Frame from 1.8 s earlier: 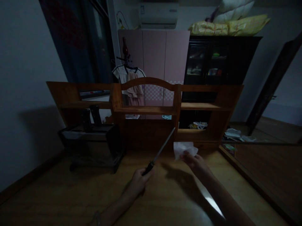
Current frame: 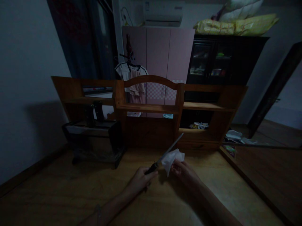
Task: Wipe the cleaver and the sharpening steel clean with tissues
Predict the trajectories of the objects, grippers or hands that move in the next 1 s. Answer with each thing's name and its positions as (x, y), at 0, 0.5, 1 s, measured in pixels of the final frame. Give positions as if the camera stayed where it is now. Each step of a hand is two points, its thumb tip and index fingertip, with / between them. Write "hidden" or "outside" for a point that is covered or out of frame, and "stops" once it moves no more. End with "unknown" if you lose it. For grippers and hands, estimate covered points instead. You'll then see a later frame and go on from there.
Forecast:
sharpening steel with black handle: (163, 156) (167, 160) (168, 163)
left hand: (157, 171)/(153, 177) (159, 176)/(156, 182) (159, 178)/(153, 183)
right hand: (175, 159)/(174, 162) (170, 164)/(168, 166) unknown

